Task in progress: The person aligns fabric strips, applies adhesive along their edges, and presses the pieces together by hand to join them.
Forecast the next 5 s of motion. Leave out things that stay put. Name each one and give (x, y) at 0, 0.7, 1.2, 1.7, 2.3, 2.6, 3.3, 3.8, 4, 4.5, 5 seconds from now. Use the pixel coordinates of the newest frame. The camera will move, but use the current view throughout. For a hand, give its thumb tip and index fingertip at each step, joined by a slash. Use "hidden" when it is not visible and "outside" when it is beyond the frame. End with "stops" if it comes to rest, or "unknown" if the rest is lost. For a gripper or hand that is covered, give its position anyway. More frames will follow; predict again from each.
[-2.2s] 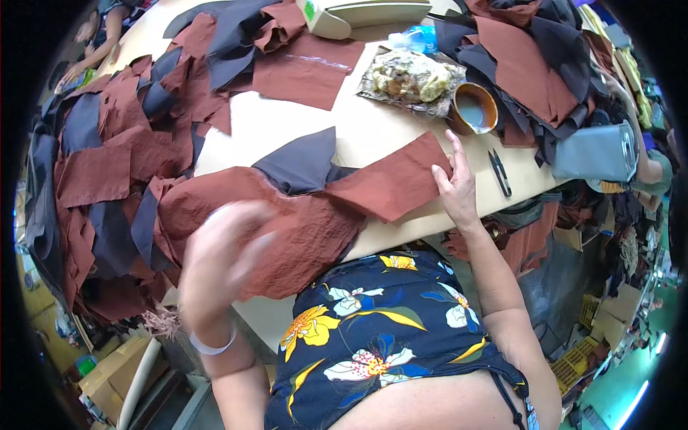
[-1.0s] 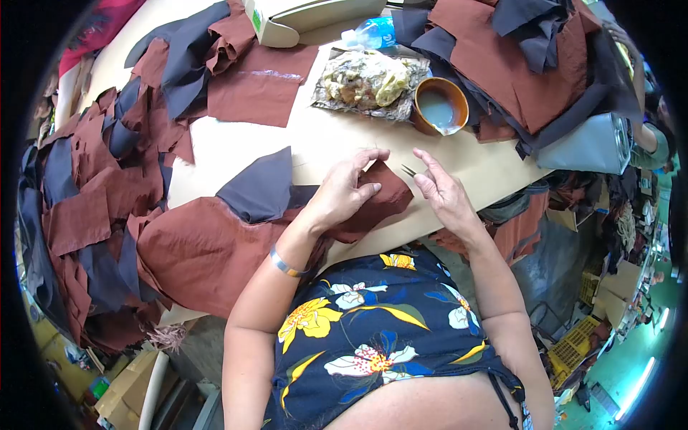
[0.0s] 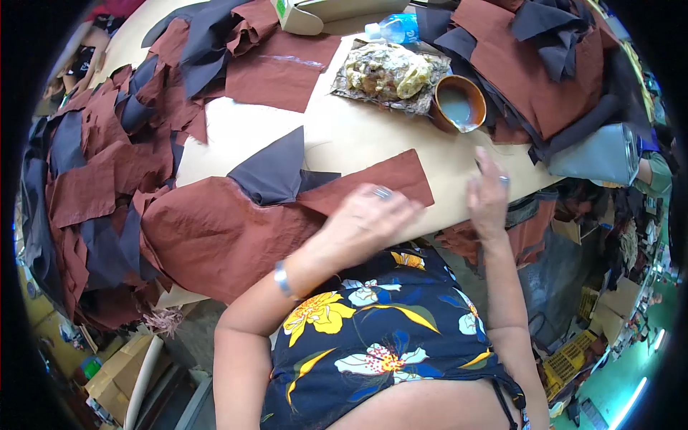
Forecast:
rust-brown and navy fabric piece: (263, 215) (251, 224) (246, 204) (249, 204) (247, 201) stops
left hand: (396, 224)/(418, 207) (231, 223)/(224, 195) (281, 251)/(290, 219) (307, 234)/(320, 207) (310, 226)/(332, 204) (309, 227)/(330, 204) (304, 232)/(318, 211) (303, 236)/(315, 217) (302, 238)/(315, 217) (306, 243)/(309, 228) (300, 239)/(314, 216)
right hand: (469, 178)/(482, 147) (380, 57)/outside (399, 157)/(374, 140) (457, 141)/(462, 110) (445, 200)/(431, 174) (434, 210)/(431, 179) (405, 219)/(402, 190) (400, 216)/(396, 185) (387, 224)/(371, 202) (470, 142)/(463, 111) (402, 219)/(386, 197)

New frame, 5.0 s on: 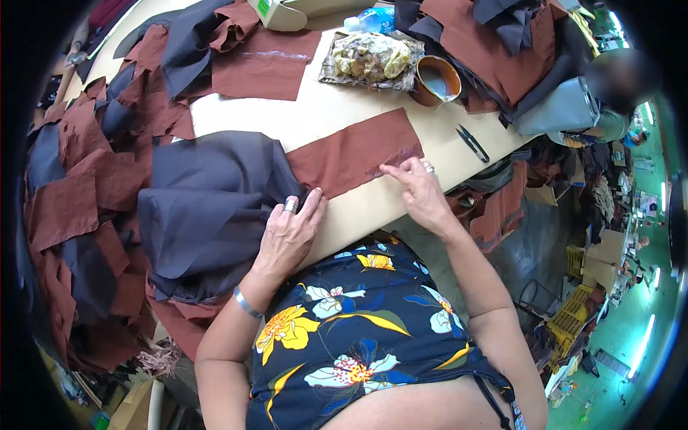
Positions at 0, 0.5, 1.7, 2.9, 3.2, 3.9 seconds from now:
rust-brown and navy fabric piece: (237, 198) (233, 199) (236, 201) (228, 203) (165, 212) (125, 211)
left hand: (308, 224)/(320, 198) (304, 223)/(313, 204) (301, 230)/(301, 221) (288, 228)/(299, 199) (126, 128)/(114, 116) unknown
right hand: (404, 188)/(386, 170) (402, 187)/(398, 163) (342, 217)/(324, 189) (418, 176)/(407, 152) (353, 199)/(356, 135) (294, 34)/outside

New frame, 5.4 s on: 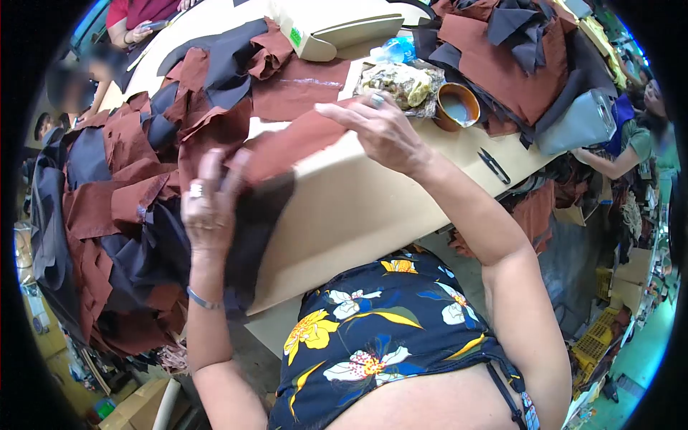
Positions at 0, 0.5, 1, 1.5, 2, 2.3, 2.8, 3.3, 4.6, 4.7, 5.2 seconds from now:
rust-brown and navy fabric piece: (245, 193) (258, 223) (262, 222) stops
left hand: (223, 183)/(241, 150) (317, 236)/(335, 209) (323, 233)/(345, 211) (326, 233)/(344, 209) (321, 235)/(334, 212) (312, 237)/(331, 215) (310, 239)/(330, 216) (333, 259)/(322, 246) (317, 250)/(325, 233) (317, 250)/(322, 234) (311, 250)/(312, 244)
right hand: (360, 124)/(322, 108) (460, 139)/(460, 108) (469, 133)/(467, 115) (424, 183)/(415, 164) (420, 194)/(413, 172) (416, 197)/(408, 176) (397, 209)/(386, 185) (412, 195)/(390, 178) (377, 228)/(368, 201) (382, 223)/(374, 198) (376, 225)/(361, 200)

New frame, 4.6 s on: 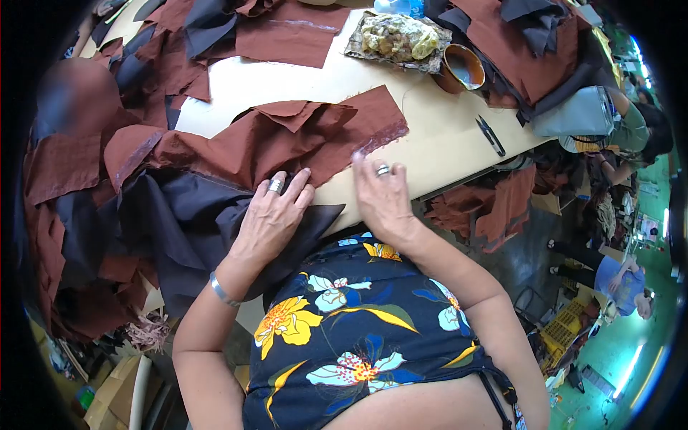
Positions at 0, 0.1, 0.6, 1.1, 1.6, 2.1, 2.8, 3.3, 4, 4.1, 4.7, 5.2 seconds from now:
rust-brown and navy fabric piece: (234, 177) (234, 178) (234, 179) (231, 181) (232, 180) (234, 181) (232, 185) (213, 187) hidden hidden hidden hidden
rust-brown and navy fabric piece: (520, 41) (520, 41) (520, 41) (520, 41) (520, 41) (520, 41) (520, 41) (520, 41) (520, 41) (520, 41) (539, 25) outside
left hand: (295, 206)/(306, 186) (296, 206)/(302, 187) (289, 206)/(290, 199) (283, 207)/(286, 195) (283, 207)/(286, 194) (285, 206)/(287, 195) (171, 172)/(170, 166) (102, 267)/(96, 241) unknown
right hand: (365, 184)/(358, 153) (371, 179)/(365, 150) (365, 181)/(351, 151) (335, 199)/(317, 171) (341, 201)/(318, 186) (422, 147)/(412, 123) (270, 198)/(218, 169) (237, 13)/outside (234, 6)/outside outside unknown

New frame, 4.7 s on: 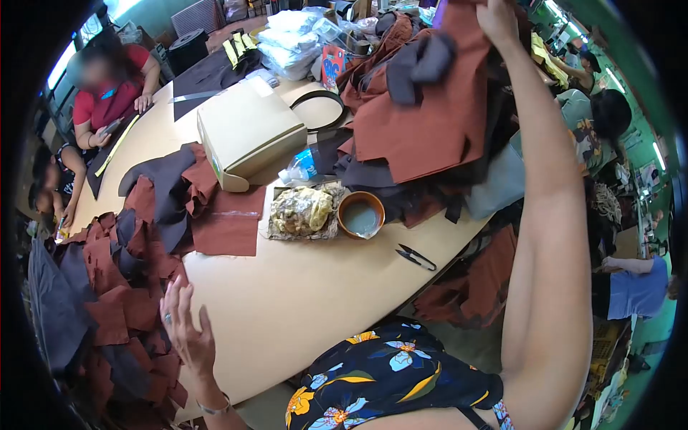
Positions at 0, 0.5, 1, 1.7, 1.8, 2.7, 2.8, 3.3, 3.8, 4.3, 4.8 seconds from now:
rust-brown and navy fabric piece: (430, 107) (269, 97) (195, 271) (225, 337) (225, 335) (233, 337) (230, 337) (226, 341) (191, 319) (226, 329) (225, 329)
left hand: (196, 310)/(186, 287) (223, 254)/(148, 216) (158, 342)/(142, 324) (210, 386)/(207, 373) (251, 369)/(243, 355) (270, 322)/(257, 306) (270, 331)/(257, 318) (265, 336)/(251, 318) (220, 347)/(227, 325) (274, 344)/(284, 323) (277, 344)/(287, 320)
right hand: (485, 6)/outside (375, 24)/outside (155, 122)/(116, 82) (248, 267)/(216, 263) (251, 262)/(221, 257) (279, 268)/(249, 256) (281, 269)/(247, 260) (267, 268)/(230, 259) (311, 273)/(280, 263) (372, 241)/(364, 216) (373, 275)/(356, 265)

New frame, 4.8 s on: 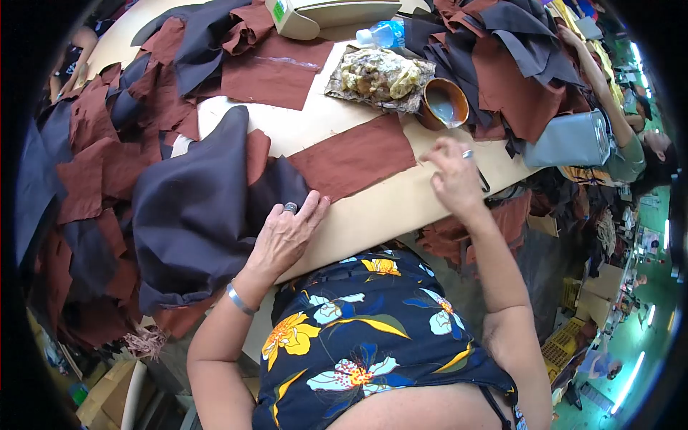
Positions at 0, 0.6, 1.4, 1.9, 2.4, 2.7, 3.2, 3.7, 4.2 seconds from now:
left hand: (300, 227)/(323, 198) (295, 227)/(311, 201) (289, 229)/(299, 209) (292, 228)/(305, 209) (295, 224)/(300, 211) (290, 228)/(298, 214) (289, 229)/(291, 223) stops
right hand: (441, 171)/(428, 153) (411, 186)/(408, 162) (384, 199)/(363, 174) (454, 142)/(451, 108) (414, 185)/(397, 162) (367, 210)/(357, 181) (349, 216)/(331, 188) (331, 219)/(310, 204) (337, 217)/(314, 201)

